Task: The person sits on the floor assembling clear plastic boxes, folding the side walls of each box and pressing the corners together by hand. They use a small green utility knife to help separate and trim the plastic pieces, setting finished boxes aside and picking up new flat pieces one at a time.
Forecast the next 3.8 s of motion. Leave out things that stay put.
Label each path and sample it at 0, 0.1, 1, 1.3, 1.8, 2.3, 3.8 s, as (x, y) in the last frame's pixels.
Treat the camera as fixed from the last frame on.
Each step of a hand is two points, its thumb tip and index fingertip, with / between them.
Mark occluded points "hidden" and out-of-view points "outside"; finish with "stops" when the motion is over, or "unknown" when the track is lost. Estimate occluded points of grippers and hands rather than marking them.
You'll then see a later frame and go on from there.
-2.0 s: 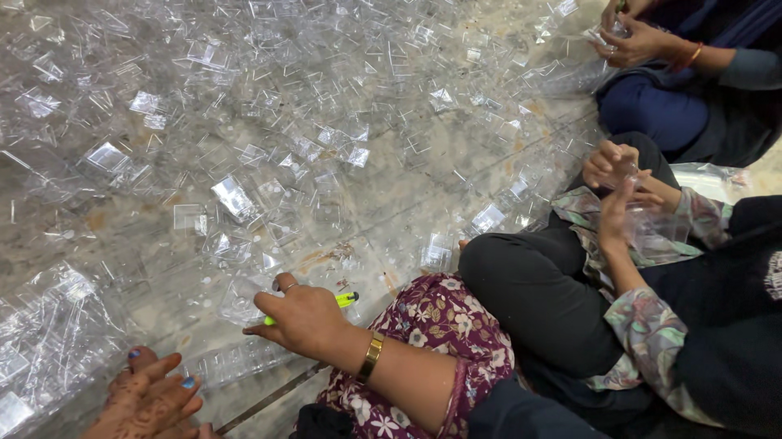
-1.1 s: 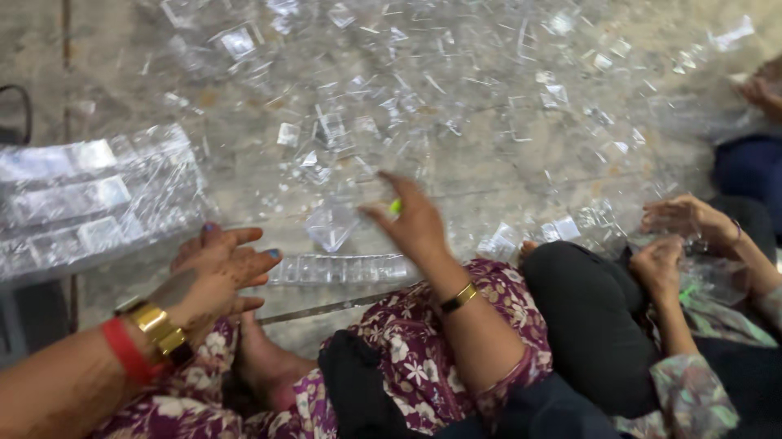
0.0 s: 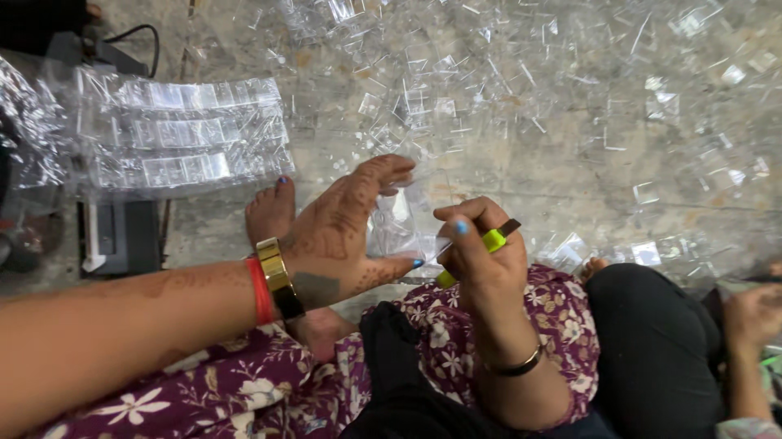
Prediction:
green utility knife: (479, 251) (484, 244) (475, 240) (489, 253) (450, 233) (445, 261) (504, 230)
clear plastic box: (403, 223) (421, 210) (442, 243) (445, 236) (424, 240) (426, 240) (429, 209)
left hand: (411, 270)/(402, 158) (416, 266)/(399, 160) (405, 296)/(433, 195) (420, 300)/(445, 186) (405, 294)/(417, 201) (413, 284)/(420, 202) (413, 224)/(396, 193)
right hand: (465, 218)/(449, 210) (508, 220)/(469, 195) (454, 284)/(471, 240) (461, 260)/(478, 248) (417, 288)/(443, 235) (421, 267)/(442, 261) (533, 214)/(492, 191)

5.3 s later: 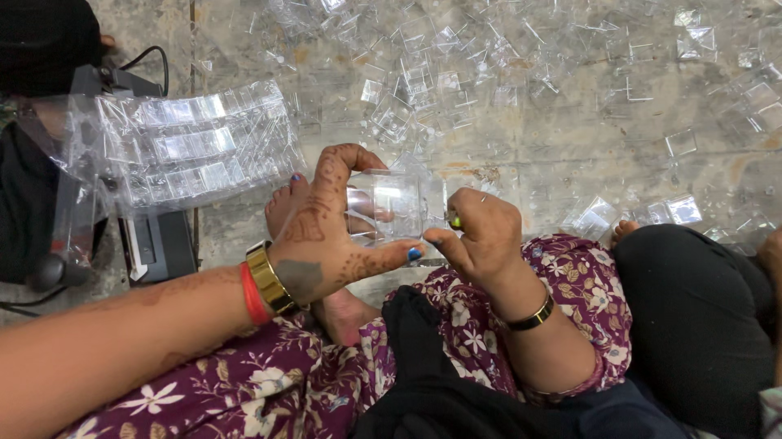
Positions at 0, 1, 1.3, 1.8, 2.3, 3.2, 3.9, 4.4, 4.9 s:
green utility knife: (456, 222) (498, 142) (470, 162) (420, 151) (460, 111) (427, 240) (442, 230) (436, 207) (441, 214)
clear plastic box: (393, 207) (403, 157) (385, 176) (397, 176) (404, 175) stops
clear plastic box: hidden hidden hidden hidden (425, 98) (350, 170) (354, 198) (383, 217) (393, 231)
left hand: (412, 255)/(373, 163) (407, 192)/(394, 124) (378, 214)/(368, 139) (379, 228)/(371, 149) (371, 197)/(342, 122) (366, 198)/(329, 122) (377, 230)/(348, 137) (382, 275)/(371, 166) (391, 292)/(397, 187)
right hand: (420, 231)/(452, 216) (492, 135)/(487, 158) (449, 149)/(456, 158) (413, 153)/(404, 126) (442, 97)/(441, 88) (391, 223)/(396, 183) (401, 214)/(406, 188) (430, 238)/(429, 201) (413, 279)/(439, 211)

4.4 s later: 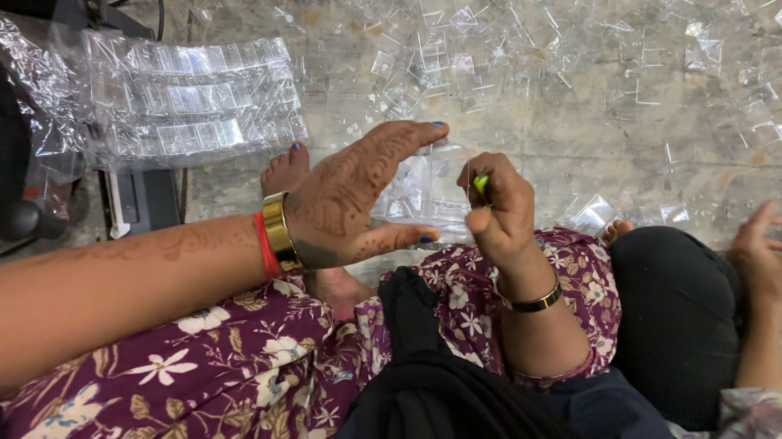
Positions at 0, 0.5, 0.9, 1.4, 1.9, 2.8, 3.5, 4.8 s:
green utility knife: (480, 184) (481, 193) (474, 221) (524, 184) (522, 175) (517, 195) (487, 223) (512, 193)
clear plastic box: (430, 189) (428, 209) (421, 197) (397, 150) (374, 104) (409, 201) (398, 197) (416, 199)
left hand: (427, 248)/(438, 131) (431, 267)/(456, 157) (432, 246)/(451, 138) (363, 114)/(373, 70) (408, 127)/(403, 62) (442, 252)/(452, 142) (436, 253)/(441, 136) (436, 232)/(452, 124)
right hand: (477, 215)/(467, 179) (451, 256)/(474, 191) (451, 222)/(471, 215) (587, 159)/(538, 173) (532, 160)/(515, 162) (502, 245)/(494, 173) (461, 229)/(481, 218) (501, 195)/(490, 206)

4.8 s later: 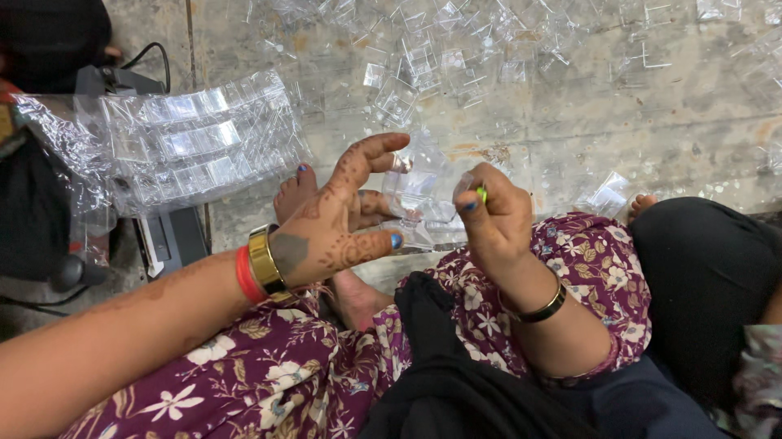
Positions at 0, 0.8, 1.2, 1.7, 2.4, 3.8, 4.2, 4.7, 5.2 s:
green utility knife: (480, 194) (498, 170) (464, 175) (439, 257) (389, 298) (330, 237) (333, 223) (360, 332) (424, 354)
clear plastic box: (422, 201) (440, 143) (423, 159) (405, 168) stops
clear plastic box: (607, 193) (607, 193) (607, 193) (607, 193) hidden (428, 220) (402, 270) (362, 291) (362, 268)
left hand: (400, 244)/(405, 136) (381, 192)/(345, 102) (380, 194)/(345, 104) (404, 325)/(421, 277) (329, 334)/(349, 313) (303, 303)/(302, 293) (311, 320)/(324, 294) (313, 334)/(331, 311) (306, 297)/(325, 225)
right hand: (465, 198)/(464, 208) (448, 163)/(470, 148) (418, 190)/(444, 141) (432, 257)/(412, 220) (510, 160)/(570, 142) (427, 193)/(435, 199) (409, 288)/(407, 282) (314, 374)/(343, 277) (406, 340)/(391, 331)

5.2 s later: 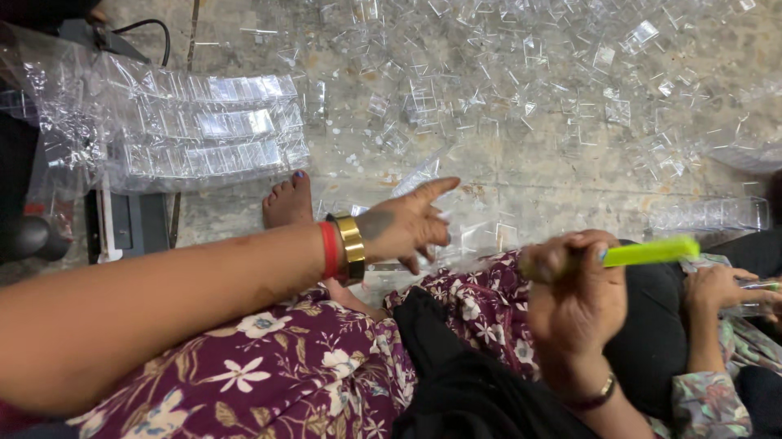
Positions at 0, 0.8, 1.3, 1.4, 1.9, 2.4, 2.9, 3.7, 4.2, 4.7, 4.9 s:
green utility knife: (617, 256) (586, 268) (612, 278) (632, 281) (549, 266) (524, 280) (506, 281) (539, 190) (544, 177) (529, 191) (535, 191)
clear plastic box: (464, 229) (489, 285) (492, 267) (492, 265) (497, 271) (481, 268) (447, 261) (510, 214) (534, 186) (516, 171) (520, 161)
left hand: (445, 238)/(452, 181) (472, 315)/(516, 247) (488, 308)/(526, 220) (494, 308)/(530, 217) (494, 320)/(525, 210) (498, 312)/(514, 211) (437, 323)/(470, 217) (546, 183)/(535, 158) (560, 128)/(533, 158) (536, 121)/(512, 146) (536, 111)/(530, 121)
right hand: (594, 250)/(572, 248) (595, 282)/(568, 265) (609, 283)/(604, 271) (618, 279)/(610, 271) (548, 282)/(536, 259) (484, 308)/(509, 280) (462, 322)/(498, 285) (547, 253)/(521, 203) (561, 225)/(525, 186) (531, 208)/(519, 193) (530, 202)/(527, 196)

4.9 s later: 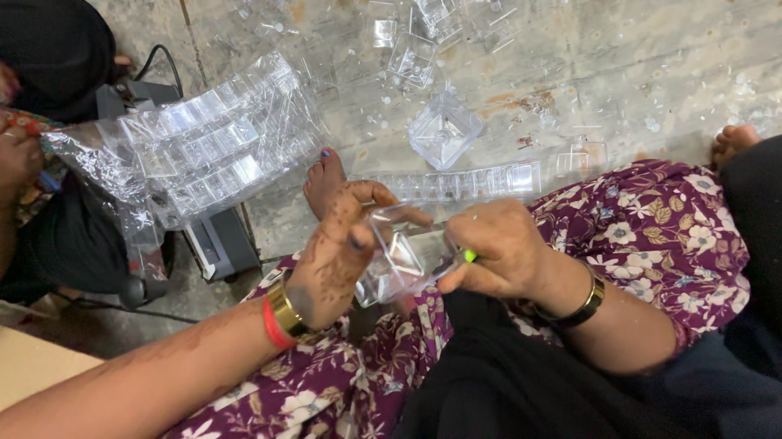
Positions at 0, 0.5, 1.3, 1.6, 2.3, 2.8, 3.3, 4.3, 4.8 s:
green utility knife: (467, 256) (460, 268) (458, 287) (484, 265) (486, 219) (497, 208) (495, 228) (501, 214) (500, 224)
clear plastic box: (406, 254) (421, 297) (419, 283) (421, 286) (418, 251) (423, 233) (422, 236) (432, 232) (426, 230)
left hand: (353, 240)/(414, 187) (408, 268)/(416, 245) (408, 250)/(412, 233) (385, 241)/(410, 243) (433, 299)/(413, 194) (383, 258)/(398, 181) (401, 271)/(419, 194) (394, 249)/(390, 237) (383, 257)/(379, 229)
right hand: (443, 293)/(468, 253) (445, 356)/(456, 260) (419, 334)/(461, 276) (452, 324)/(468, 265) (454, 219)/(468, 233) (461, 211)/(469, 228) (465, 208)/(468, 221) (470, 211)/(473, 225) (469, 214)/(477, 221)

